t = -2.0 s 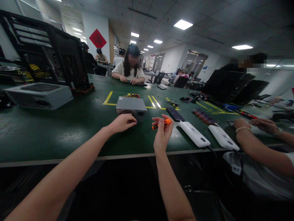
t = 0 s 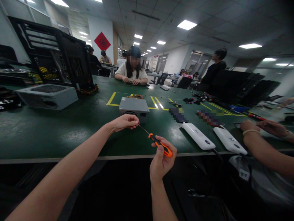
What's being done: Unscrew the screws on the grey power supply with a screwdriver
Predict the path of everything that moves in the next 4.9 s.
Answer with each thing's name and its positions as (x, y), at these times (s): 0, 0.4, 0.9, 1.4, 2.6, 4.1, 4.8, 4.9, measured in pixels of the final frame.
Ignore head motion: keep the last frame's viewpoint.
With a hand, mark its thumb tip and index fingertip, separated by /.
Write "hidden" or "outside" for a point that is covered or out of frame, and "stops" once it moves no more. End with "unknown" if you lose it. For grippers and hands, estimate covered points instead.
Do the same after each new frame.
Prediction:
orange and black screwdriver: (158, 144) (149, 146) (148, 142) (146, 133) (141, 136) (139, 135) (134, 132) (133, 132)
left hand: (140, 124)/(138, 124) (139, 121)/(137, 122) (140, 122)/(141, 119) (138, 119)/(141, 118) (143, 121)/(142, 124) (133, 113)/(135, 109) (128, 111)/(130, 107) (129, 111)/(130, 107)
right hand: (160, 146)/(162, 143) (147, 150)/(147, 144) (148, 143)/(148, 140) (146, 134)/(147, 131) (140, 133)/(139, 132) (139, 128)/(138, 130) (135, 126)/(130, 125) (135, 125)/(129, 124)

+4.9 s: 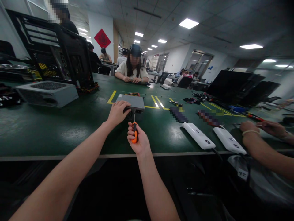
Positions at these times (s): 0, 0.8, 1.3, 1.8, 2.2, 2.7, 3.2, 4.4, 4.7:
left hand: (130, 110)/(131, 106) (130, 109)/(132, 106) (129, 110)/(132, 105) (129, 110)/(131, 106) (129, 110)/(131, 107) (129, 111)/(132, 107) (131, 115)/(135, 112) (134, 113)/(134, 118) (137, 116)/(135, 120)

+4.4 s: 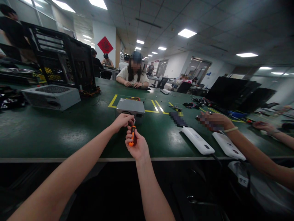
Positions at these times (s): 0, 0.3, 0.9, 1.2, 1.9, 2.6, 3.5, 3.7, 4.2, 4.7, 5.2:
left hand: (134, 117)/(134, 122) (137, 120)/(135, 123) (137, 119)/(135, 123) (137, 120)/(135, 124) (138, 120)/(137, 123) (138, 120)/(135, 124) (131, 112)/(132, 111) (131, 113)/(134, 110) (130, 115)/(134, 111) stops

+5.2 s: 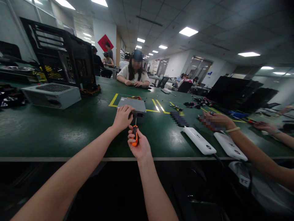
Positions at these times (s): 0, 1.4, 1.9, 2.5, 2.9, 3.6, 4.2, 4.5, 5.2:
orange and black screwdriver: (135, 134) (136, 134) (136, 134) (138, 128) (139, 127) (138, 131) (138, 133) (136, 132) (139, 133)
left hand: (131, 115)/(135, 111) (131, 115)/(135, 111) (132, 116)/(136, 110) (137, 117)/(137, 117) (136, 117)/(137, 116) (131, 115)/(136, 110) stops
right hand: (137, 129)/(132, 127) (137, 128)/(133, 127) (138, 129)/(133, 127) (143, 129)/(146, 121) (140, 135)/(134, 135) (134, 143)/(133, 137) (133, 145)/(135, 136) (134, 145)/(132, 135) (134, 145)/(135, 133)

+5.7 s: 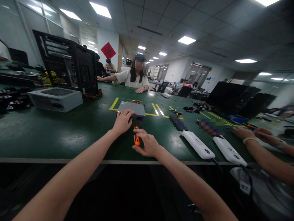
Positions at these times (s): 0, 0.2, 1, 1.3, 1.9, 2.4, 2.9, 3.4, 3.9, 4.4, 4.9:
right hand: (133, 148)/(134, 136) (134, 145)/(133, 137) (135, 142)/(134, 139) (135, 141)/(135, 135) (134, 143)/(135, 134) (135, 142)/(134, 134) (132, 146)/(131, 136) (133, 145)/(131, 136) (135, 142)/(131, 137) stops

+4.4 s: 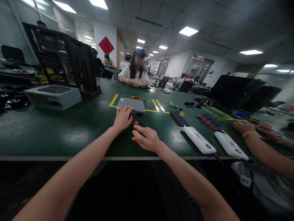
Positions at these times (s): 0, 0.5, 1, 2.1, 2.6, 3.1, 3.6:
right hand: (134, 138)/(132, 133) (134, 139)/(134, 133) (133, 139)/(134, 133) (132, 143)/(132, 134) (131, 144)/(130, 135) (131, 144)/(131, 135) (133, 141)/(134, 134)

